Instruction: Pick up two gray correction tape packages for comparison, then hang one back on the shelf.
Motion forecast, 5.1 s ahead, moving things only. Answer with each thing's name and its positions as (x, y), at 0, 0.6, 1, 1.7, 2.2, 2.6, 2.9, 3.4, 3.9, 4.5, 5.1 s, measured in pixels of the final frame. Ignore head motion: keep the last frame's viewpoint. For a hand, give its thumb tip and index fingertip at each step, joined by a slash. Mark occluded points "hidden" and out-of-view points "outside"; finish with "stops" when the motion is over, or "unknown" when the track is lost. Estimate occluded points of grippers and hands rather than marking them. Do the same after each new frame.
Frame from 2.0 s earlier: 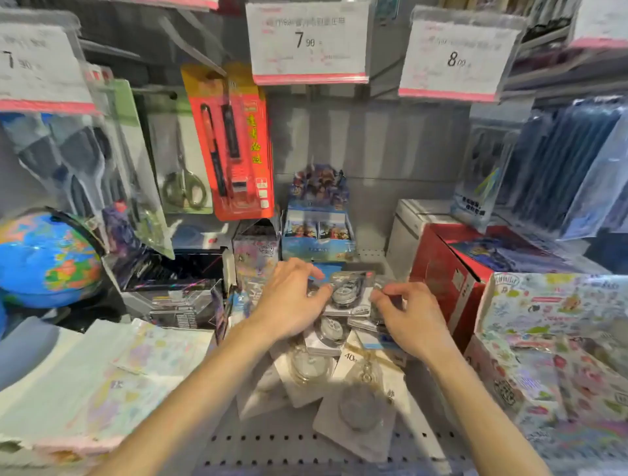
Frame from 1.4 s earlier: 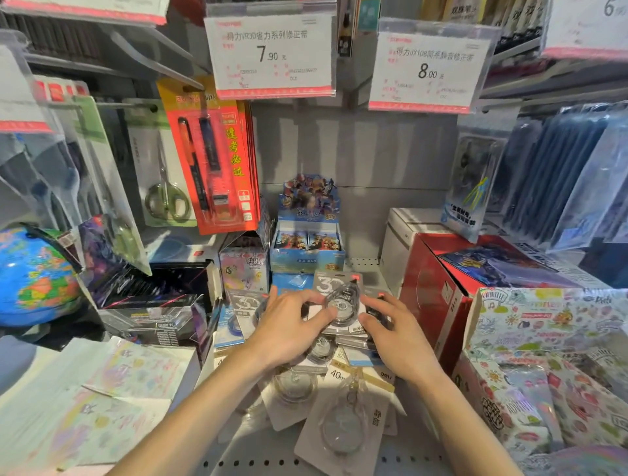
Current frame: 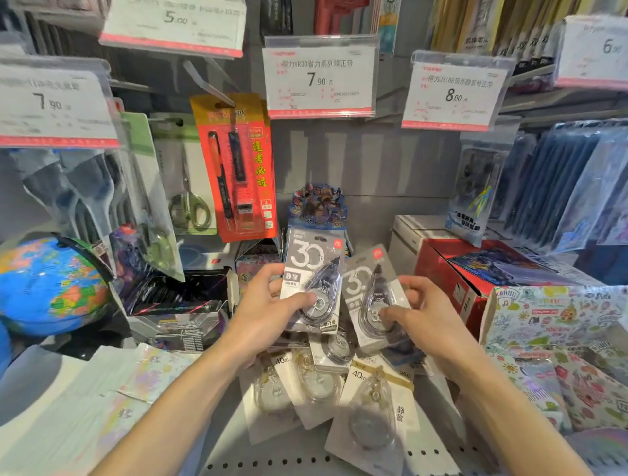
gray correction tape package: (313, 281) (407, 248) (502, 187) (511, 110) (483, 113) (447, 137) (451, 144) (471, 189) (512, 204) (528, 189) (515, 168)
gray correction tape package: (375, 299) (498, 259) (587, 216) (562, 196) (552, 166) (503, 171) (456, 164) (518, 162) hidden hidden hidden
white 6.00 price tag: (594, 51) (594, 51) (594, 51) (596, 30) (576, 36) (568, 63) (568, 63) (568, 63) (568, 63) (585, 43) (590, 38)
left hand: (314, 297)/(298, 272) (415, 278)/(392, 244) (514, 204)/(518, 165) (547, 135)/(513, 78) (510, 140)/(488, 83) (469, 156)/(455, 122) (482, 154)/(455, 128) (496, 189)/(475, 168) (510, 185)/(498, 167) (575, 41)/(570, 20) (590, 30)/(572, 19)
right hand: (383, 318)/(389, 286) (513, 275)/(517, 251) (606, 237)/(624, 211) (588, 207)/(583, 175) (584, 169)/(572, 143) (532, 166)/(543, 132) (481, 163)/(482, 152) (528, 194)/(515, 192) (556, 212)/(561, 183) (588, 199)/(578, 158) (568, 174)/(584, 139)

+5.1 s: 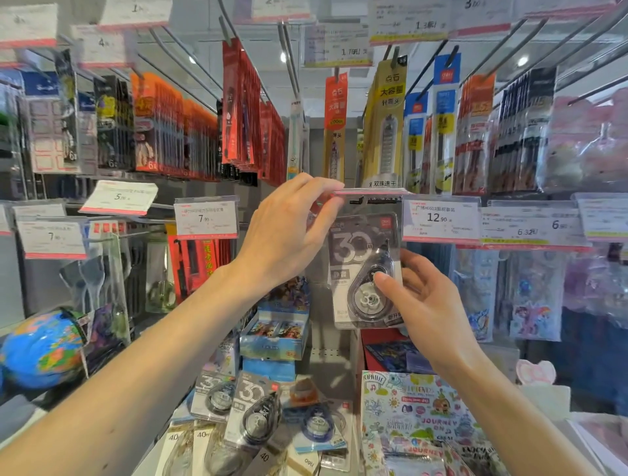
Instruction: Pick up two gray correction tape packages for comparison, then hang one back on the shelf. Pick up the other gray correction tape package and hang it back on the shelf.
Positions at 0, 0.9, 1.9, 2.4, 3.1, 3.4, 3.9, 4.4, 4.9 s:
gray correction tape package: (365, 270) (356, 265) (350, 260) stops
gray correction tape package: (253, 411) (253, 411) (253, 411) (253, 411) (253, 411) (253, 411) (253, 413) (239, 379) (169, 360)
left hand: (336, 196)/(340, 186) (339, 271)/(326, 239) (324, 262)/(324, 250) (286, 319)/(287, 309) (162, 371)/(159, 362) (197, 382)/(199, 373) (238, 395)/(245, 369) (225, 371)/(231, 360) (162, 373)/(166, 332)
right hand: (377, 277)/(386, 253) (370, 265)/(384, 245) (375, 268)/(377, 262) (410, 321)/(401, 321) (283, 374)/(278, 373) (269, 401)/(262, 402) (260, 422)/(271, 408) (252, 393)/(263, 382) (224, 365)/(224, 363)

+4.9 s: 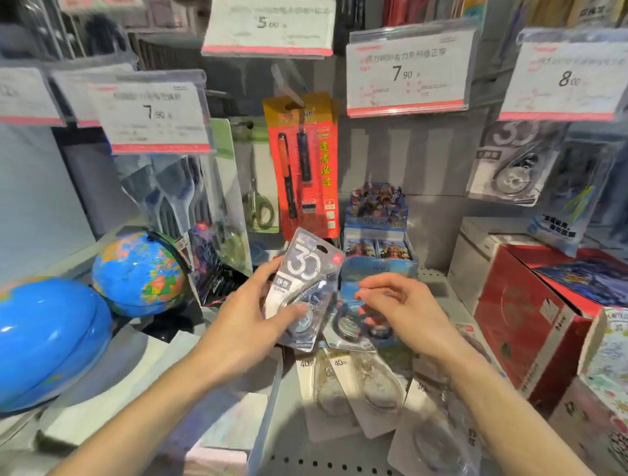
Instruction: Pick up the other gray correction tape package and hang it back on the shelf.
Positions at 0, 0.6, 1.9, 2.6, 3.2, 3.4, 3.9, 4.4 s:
gray correction tape package: (303, 290) (289, 294) (493, 254) outside outside outside (620, 122) (599, 138)
gray correction tape package: (345, 325) (332, 332) outside outside outside outside (620, 163) (537, 159)
left hand: (300, 305)/(291, 257) (289, 307)/(278, 264) (489, 281)/(470, 248) outside outside outside (609, 149)/(596, 111) (600, 159)/(563, 133)
right hand: (361, 293)/(359, 291) (325, 329)/(346, 317) (626, 288)/outside outside outside outside outside (553, 157)/(548, 167)

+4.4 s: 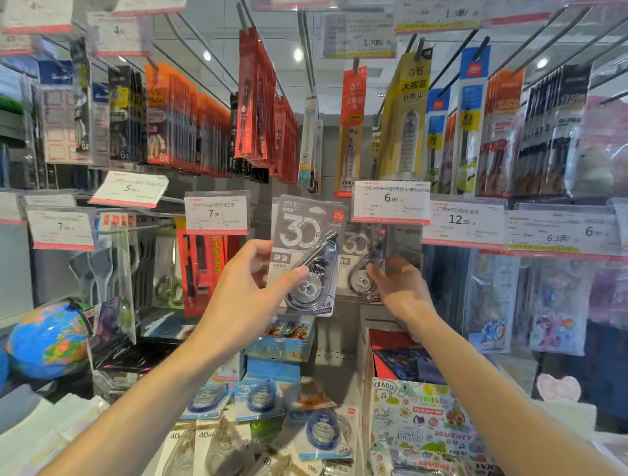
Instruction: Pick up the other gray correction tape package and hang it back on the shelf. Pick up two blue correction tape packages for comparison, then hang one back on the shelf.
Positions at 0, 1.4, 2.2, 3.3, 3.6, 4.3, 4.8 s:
gray correction tape package: (306, 257) (390, 286) (378, 276) (358, 262) (362, 259) stops
left hand: (307, 269)/(289, 253) (358, 204)/(363, 188) (344, 216)/(351, 194) (341, 273)/(337, 249) (320, 286)/(321, 274) (188, 353)/(193, 341) (231, 384)/(231, 377)
right hand: (370, 262)/(379, 269) (416, 298)/(415, 274) (401, 280)/(414, 254) (381, 279)/(384, 265) (432, 295)/(424, 292) (356, 370)/(346, 367) (305, 401)/(302, 401)

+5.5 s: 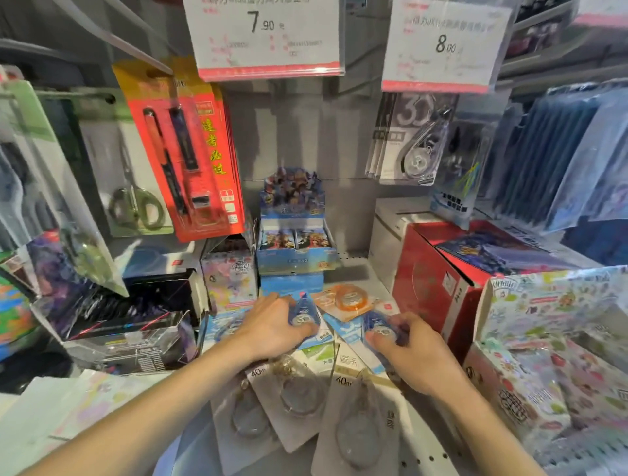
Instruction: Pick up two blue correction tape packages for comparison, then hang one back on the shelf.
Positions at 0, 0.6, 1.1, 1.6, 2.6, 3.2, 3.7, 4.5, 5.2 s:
blue correction tape package: (373, 339) (388, 345) (375, 316) (377, 296) (566, 224) outside outside outside (503, 126)
blue correction tape package: (305, 322) (309, 320) (311, 313) (313, 295) (390, 241) (522, 151) (568, 64) (529, 52) (468, 105)
white 6.00 price tag: (603, 12) (603, 12) (603, 12) (603, 12) (603, 12) (603, 12) outside outside outside
left hand: (318, 323)/(290, 327) (316, 310)/(299, 304) (326, 326)/(289, 295) (320, 306)/(301, 280) (420, 282)/(363, 227) (531, 191)/(535, 115) (598, 118)/(547, 6) (542, 111)/(504, 8) (475, 138)/(441, 89)
right hand: (368, 333)/(386, 331) (393, 346)/(410, 319) (376, 320)/(396, 303) (378, 308)/(390, 294) (517, 250)/(521, 217) outside (596, 223)/outside (571, 162)/(594, 97) (442, 160)/(444, 125)

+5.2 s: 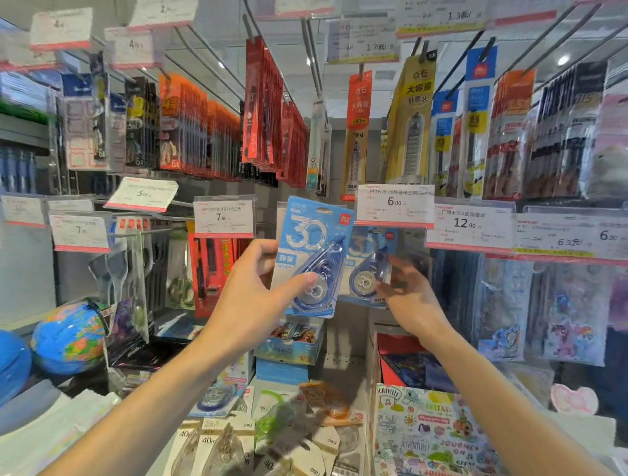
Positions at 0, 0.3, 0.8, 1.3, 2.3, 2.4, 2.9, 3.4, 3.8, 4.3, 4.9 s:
blue correction tape package: (368, 267) (378, 267) (386, 254) (386, 254) hidden hidden hidden hidden hidden hidden hidden
blue correction tape package: (312, 257) (322, 273) (352, 293) (397, 301) (382, 279) (381, 281) (376, 274) (369, 266) stops
left hand: (314, 275)/(293, 250) (321, 287)/(303, 264) (340, 294)/(346, 274) (361, 238)/(357, 200) (354, 213)/(358, 206) (348, 227)/(353, 216) (354, 289)/(350, 256) (359, 277)/(347, 249) (344, 277)/(342, 268) (306, 360)/(309, 349) (159, 367)/(161, 358)
right hand: (375, 283)/(383, 258) (394, 292)/(396, 277) (370, 314)/(377, 284) (420, 321)/(429, 288) (404, 296)/(418, 257) (403, 297)/(417, 256) (394, 290)/(406, 254) (379, 281)/(395, 248) (416, 291)/(416, 282) (447, 383)/(437, 374) (307, 392)/(301, 384)

